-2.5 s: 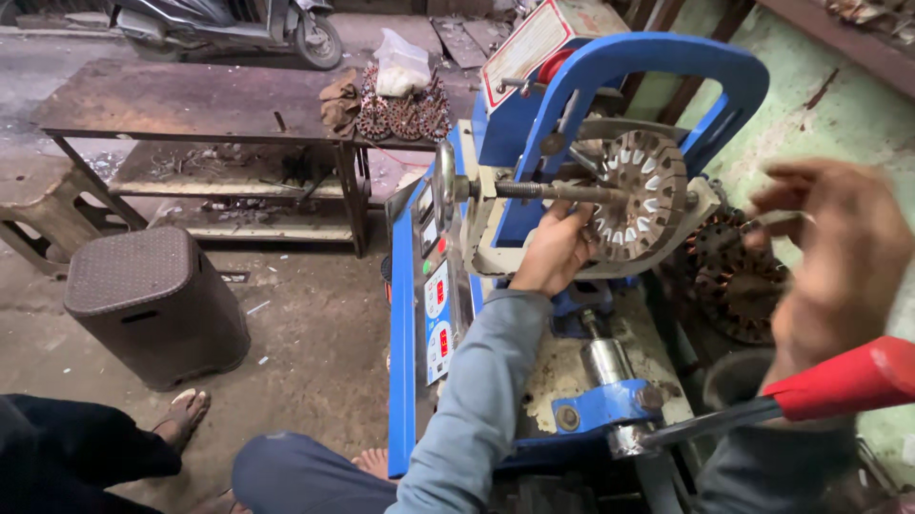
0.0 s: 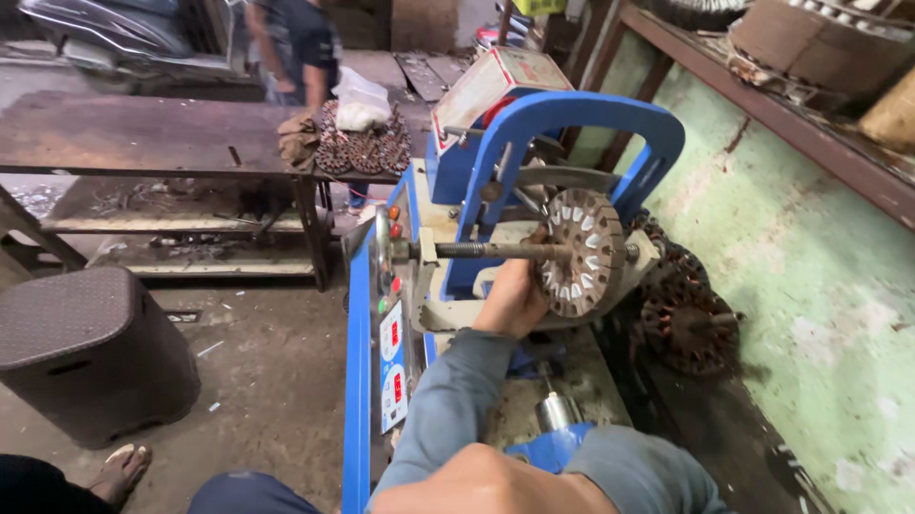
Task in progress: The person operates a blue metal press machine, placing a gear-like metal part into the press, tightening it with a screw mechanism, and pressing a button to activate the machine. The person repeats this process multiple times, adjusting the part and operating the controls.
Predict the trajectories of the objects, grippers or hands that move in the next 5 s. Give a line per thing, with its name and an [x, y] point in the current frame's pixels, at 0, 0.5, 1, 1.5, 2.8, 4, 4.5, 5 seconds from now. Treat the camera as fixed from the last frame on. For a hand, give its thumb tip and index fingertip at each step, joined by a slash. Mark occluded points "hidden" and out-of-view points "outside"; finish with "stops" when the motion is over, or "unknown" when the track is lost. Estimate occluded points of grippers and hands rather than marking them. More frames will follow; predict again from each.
steel lever with red handle: hidden hidden [729, 451] [731, 452] [780, 440] [749, 449] stops
gear-like metal stator with white slot liners: [582, 253] [579, 242] [585, 235] [598, 238] [595, 228] hidden hidden [567, 271]
left hand: [535, 236]/[561, 231] [530, 237]/[541, 224] [533, 235]/[541, 223] [541, 231]/[549, 225] [537, 239]/[545, 230] unknown
right hand: outside [508, 509]/[501, 466] [858, 343]/[796, 329] [872, 344]/[822, 326] outside/[901, 367] unknown

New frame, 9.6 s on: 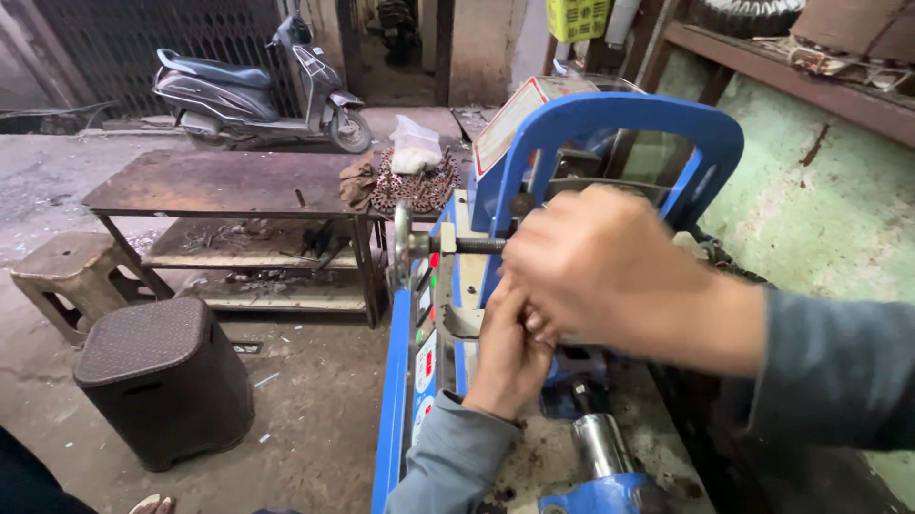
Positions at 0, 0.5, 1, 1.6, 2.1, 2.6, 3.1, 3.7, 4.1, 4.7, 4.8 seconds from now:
left hand: [532, 277]/[537, 261] [550, 280]/[525, 229] [542, 275]/[520, 223] [534, 287]/[560, 273] [512, 279]/[527, 252] [535, 280]/[516, 225] [533, 280]/[517, 227] [517, 285]/[500, 231] [538, 306]/[499, 245] [528, 277]/[558, 271] [537, 271]/[559, 272]
right hand: [529, 298]/[544, 282] [540, 246]/[530, 230] [526, 243]/[516, 240] [605, 442]/[594, 423] [553, 319]/[524, 300] [528, 249]/[516, 221] [525, 240]/[536, 218] [516, 248]/[514, 211] [533, 239]/[518, 223] [613, 410]/[599, 395] [606, 414]/[596, 401]

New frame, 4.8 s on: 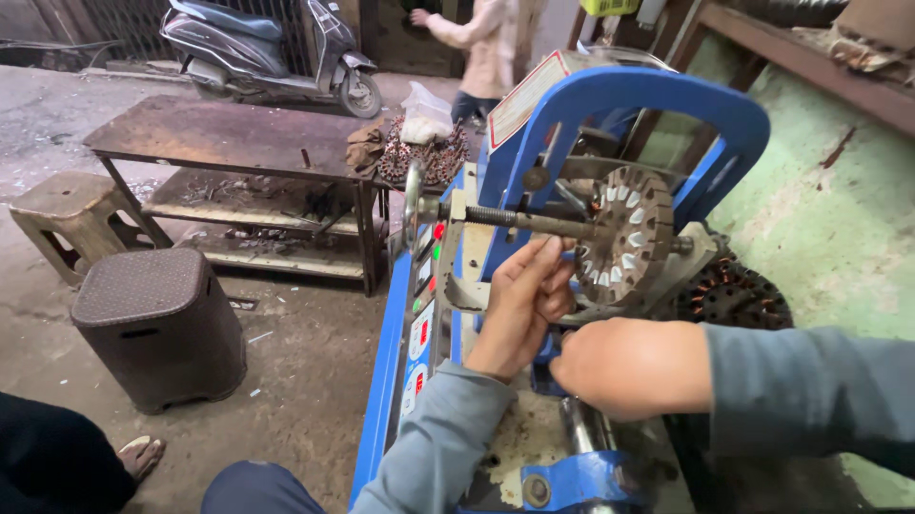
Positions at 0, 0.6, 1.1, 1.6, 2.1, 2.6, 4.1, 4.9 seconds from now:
left hand: [543, 249]/[565, 251] [520, 225]/[531, 205] [536, 236]/[521, 205] [503, 237]/[498, 209] [512, 233]/[514, 217] [520, 231]/[520, 206] [523, 231]/[533, 249] [499, 228]/[518, 227]
right hand: [596, 394]/[588, 381] [525, 247]/[517, 220] [538, 209]/[528, 185] [530, 211]/[529, 181] [532, 212]/[539, 196] [531, 214]/[522, 200] [593, 290]/[568, 266] [525, 239]/[511, 214]

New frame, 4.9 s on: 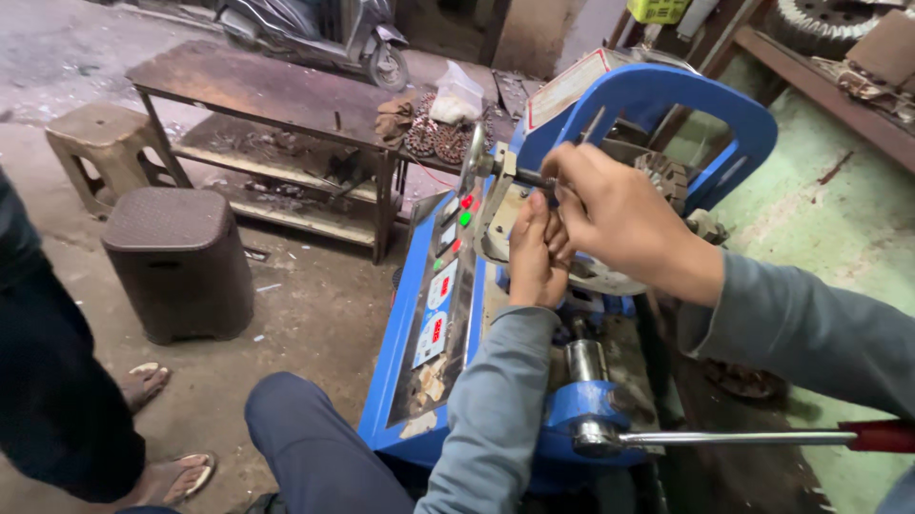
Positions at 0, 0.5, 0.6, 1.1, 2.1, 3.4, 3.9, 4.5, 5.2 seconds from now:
left hand: [535, 193]/[551, 195] [565, 201]/[553, 163] [559, 199]/[552, 163] [533, 196]/[546, 176] [560, 204]/[574, 203] [565, 204]/[552, 174] [558, 193]/[570, 184] [560, 202]/[565, 200] [594, 248]/[588, 202]
right hand: [566, 195]/[558, 173] [569, 172]/[563, 144] [567, 174]/[566, 142] [564, 171]/[581, 148] [593, 288]/[576, 271] [570, 161]/[578, 138] [584, 194]/[581, 170] [646, 239]/[610, 181] [857, 248]/[900, 199]

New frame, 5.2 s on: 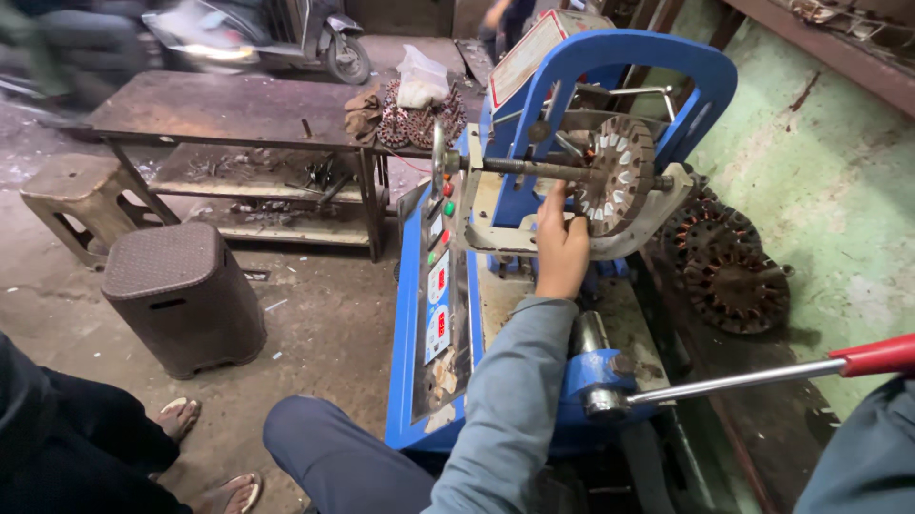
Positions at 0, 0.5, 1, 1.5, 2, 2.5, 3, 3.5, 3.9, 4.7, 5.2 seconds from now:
steel lever with red handle: [786, 373] [786, 373] [786, 373] [796, 351] [703, 344] [443, 418] [581, 404] [726, 366] [783, 380] [757, 384] [757, 384]
gear-like metal stator with white slot liners: [618, 176] [618, 176] [618, 176] [610, 180] [612, 181] [623, 195] [628, 191] [629, 185] [627, 182] [612, 178] [591, 176]
left hand: [577, 220]/[563, 175] [458, 138]/[473, 95] [448, 241]/[464, 230] [566, 178]/[591, 164] [575, 180]/[597, 165] [583, 185]/[611, 177] [579, 189]/[592, 182] [584, 193]/[588, 184] [583, 189]/[588, 177] [590, 179]/[585, 167] [500, 283]/[507, 266]
right hand: [830, 177]/[866, 120] [813, 227]/[849, 201] [805, 272]/[837, 260] [823, 298]/[873, 295] [652, 367]/[659, 288] [421, 413]/[408, 391] [527, 359]/[547, 342] [789, 282]/[762, 334] [854, 314]/[814, 344] [587, 150]/[589, 110] [602, 155]/[591, 127]

